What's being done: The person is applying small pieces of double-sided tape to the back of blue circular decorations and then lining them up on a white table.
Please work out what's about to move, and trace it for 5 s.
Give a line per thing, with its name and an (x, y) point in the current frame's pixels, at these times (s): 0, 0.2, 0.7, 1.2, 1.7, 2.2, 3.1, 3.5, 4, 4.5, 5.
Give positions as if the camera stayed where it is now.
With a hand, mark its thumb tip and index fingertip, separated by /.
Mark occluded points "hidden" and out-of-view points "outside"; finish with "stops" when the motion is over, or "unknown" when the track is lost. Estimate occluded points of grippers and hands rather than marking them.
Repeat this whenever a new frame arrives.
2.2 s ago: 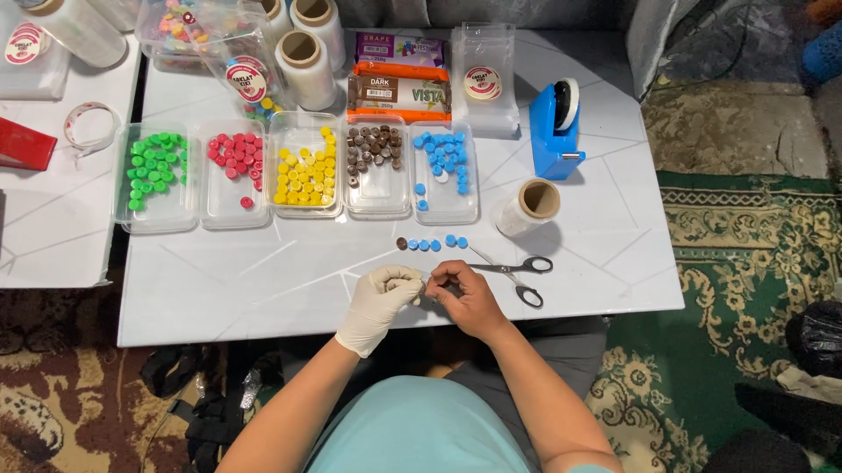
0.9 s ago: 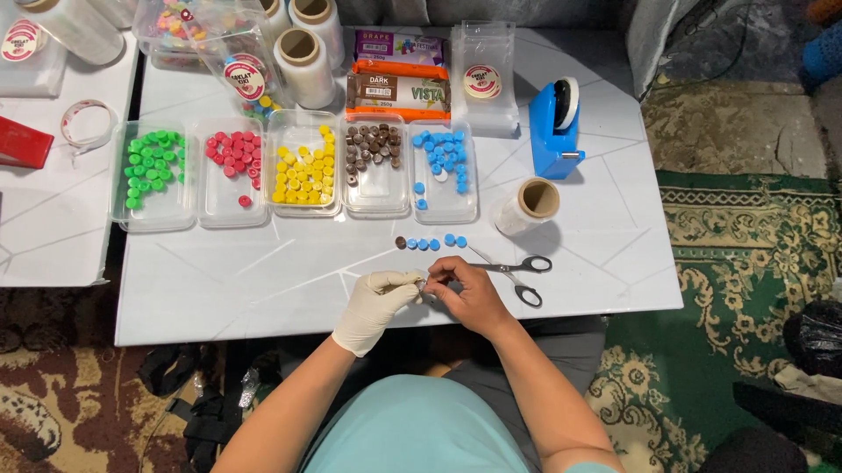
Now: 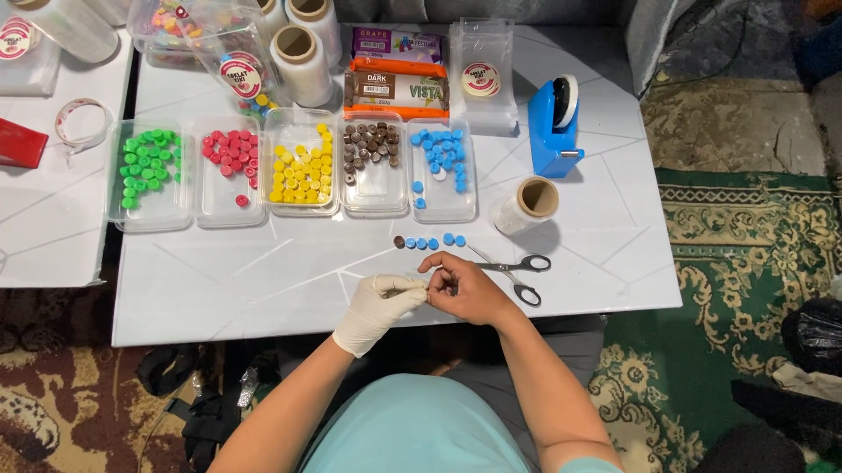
small piece of clear plastic film: (426, 282) (423, 283) (419, 279) (418, 277) (416, 278) (417, 282) (419, 282) (421, 279) (424, 271) (430, 266) (425, 274)
left hand: (429, 294)/(424, 285) (423, 286)/(423, 280) (419, 278)/(420, 274) (418, 275)/(418, 269) (418, 272)/(416, 269) (421, 275)/(422, 272) (422, 276)/(426, 276) (418, 273)/(421, 264) (417, 273)/(419, 262) (429, 287)/(426, 268) (417, 282)/(417, 267)
right hand: (429, 296)/(419, 272) (424, 295)/(419, 270) (422, 292)/(424, 271) (422, 284)/(420, 271) (421, 279)/(418, 274) (422, 281)/(420, 273) (425, 285)/(420, 284) (422, 287)/(418, 281) (436, 278)/(426, 268) (445, 269)/(438, 255) (433, 280)/(443, 272)

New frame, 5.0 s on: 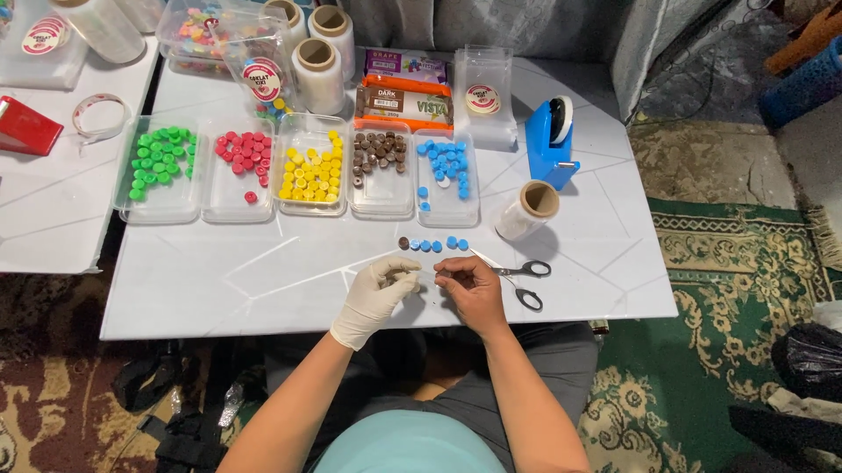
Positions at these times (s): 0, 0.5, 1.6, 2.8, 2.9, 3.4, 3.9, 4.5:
round brown chocolate piece: hidden (449, 279) (449, 266) hidden hidden (424, 284) (424, 288) (432, 278)
left hand: (421, 278)/(421, 264) (420, 278)/(420, 264) (417, 277)/(417, 265) (430, 282)/(429, 273) (431, 284)/(429, 283) (425, 285)/(420, 293) (425, 288)/(419, 297) (394, 267)/(399, 272)
right hand: (436, 277)/(446, 270) (446, 273)/(446, 272) (443, 270)/(447, 246) (429, 285)/(428, 276) (428, 285)/(425, 273) (429, 285)/(423, 269) (423, 290)/(420, 281) (462, 266)/(458, 261)

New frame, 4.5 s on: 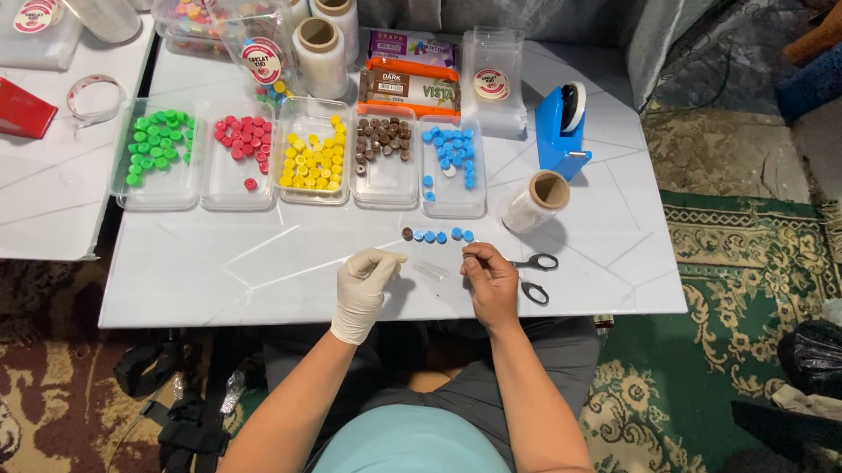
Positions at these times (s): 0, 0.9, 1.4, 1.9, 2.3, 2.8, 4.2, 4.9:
round brown chocolate piece: (438, 268) (449, 254) stops
left hand: (399, 257)/(403, 262) (401, 256)/(404, 250) (413, 272)/(412, 261) (408, 275)/(409, 271) (417, 280)/(419, 269) (413, 272)/(419, 270) (441, 285)/(430, 237) (425, 286)/(426, 246)
right hand: (469, 257)/(465, 252) (457, 277)/(446, 271) (449, 278)/(447, 272) (449, 274)/(447, 275) (449, 274)/(447, 276) (450, 271)/(449, 275) (455, 270)/(453, 277) (443, 288)/(439, 267)

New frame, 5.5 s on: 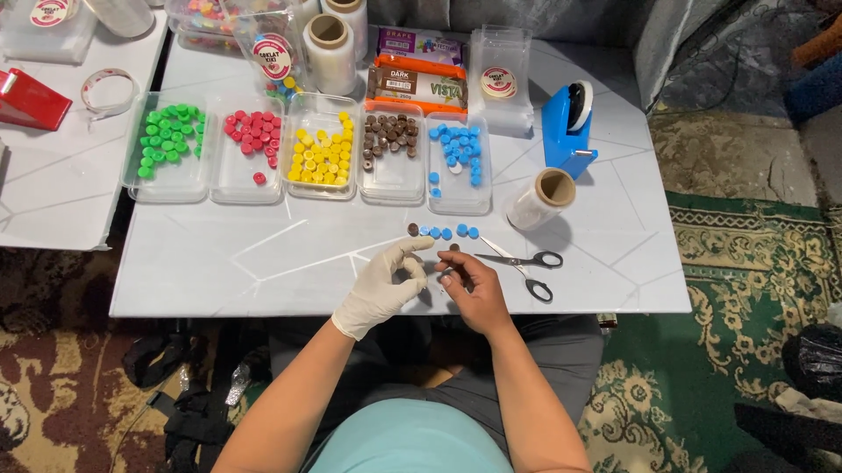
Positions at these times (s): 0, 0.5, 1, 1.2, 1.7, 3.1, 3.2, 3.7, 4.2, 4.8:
round brown chocolate piece: hidden hidden hidden hidden hidden (425, 248) (431, 256) (438, 260) stops
left hand: (424, 288)/(432, 248) (431, 287)/(438, 252) (433, 283)/(438, 254) (435, 282)/(436, 256) (405, 209)/(408, 202) (430, 245)/(432, 239) (434, 254)/(437, 244) (443, 255)/(446, 243) (438, 257)/(442, 252) (441, 255)/(445, 256)
right hand: (445, 278)/(440, 258) (440, 270)/(437, 272) (452, 264)/(445, 271) (453, 263)/(449, 270) (461, 259)/(457, 264) (453, 257)/(449, 259) stops

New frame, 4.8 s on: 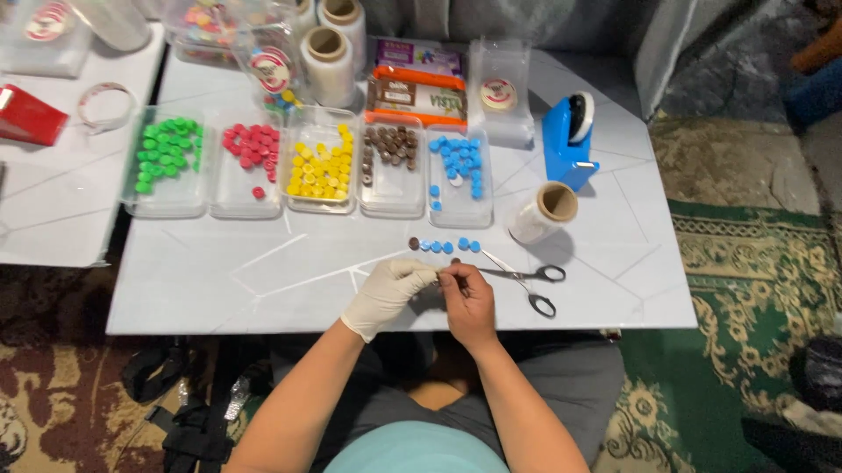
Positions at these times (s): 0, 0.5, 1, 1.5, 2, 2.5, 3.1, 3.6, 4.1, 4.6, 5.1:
small piece of clear plastic film: (439, 280) (443, 291) (441, 278) (437, 276) (433, 275) (440, 275) (437, 274) (434, 273) (442, 263) (437, 272) (437, 272)
left hand: (439, 271)/(442, 272) (440, 275)/(449, 285) (435, 267)/(444, 273) (441, 264)/(445, 259) (436, 265)/(439, 260) (432, 273)/(442, 266) (430, 271)/(437, 264) (427, 270)/(436, 262) (429, 263)/(432, 253) (434, 269)/(435, 260) (436, 274)/(430, 260)

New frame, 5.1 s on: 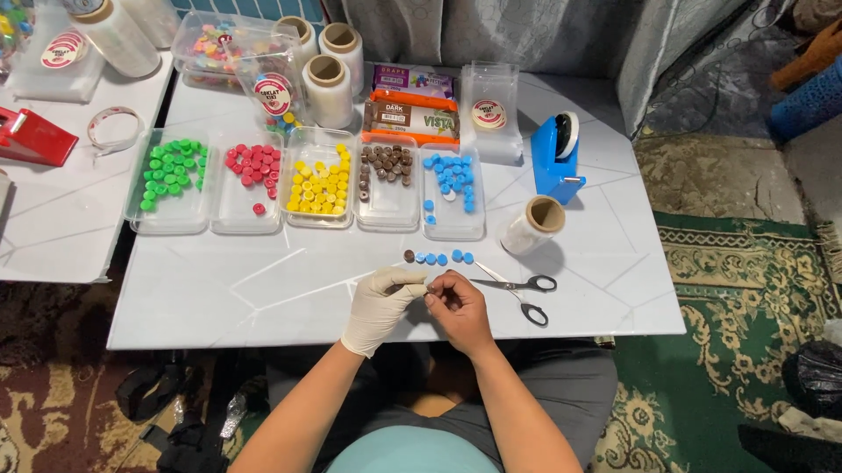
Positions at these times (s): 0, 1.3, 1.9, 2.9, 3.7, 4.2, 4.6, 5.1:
left hand: (427, 286)/(422, 273) (428, 283)/(426, 281) (430, 299)/(423, 262) (424, 291)/(421, 255) (436, 289)/(434, 282) (433, 286)/(430, 280) (430, 290)/(428, 280) (429, 288)/(424, 276)

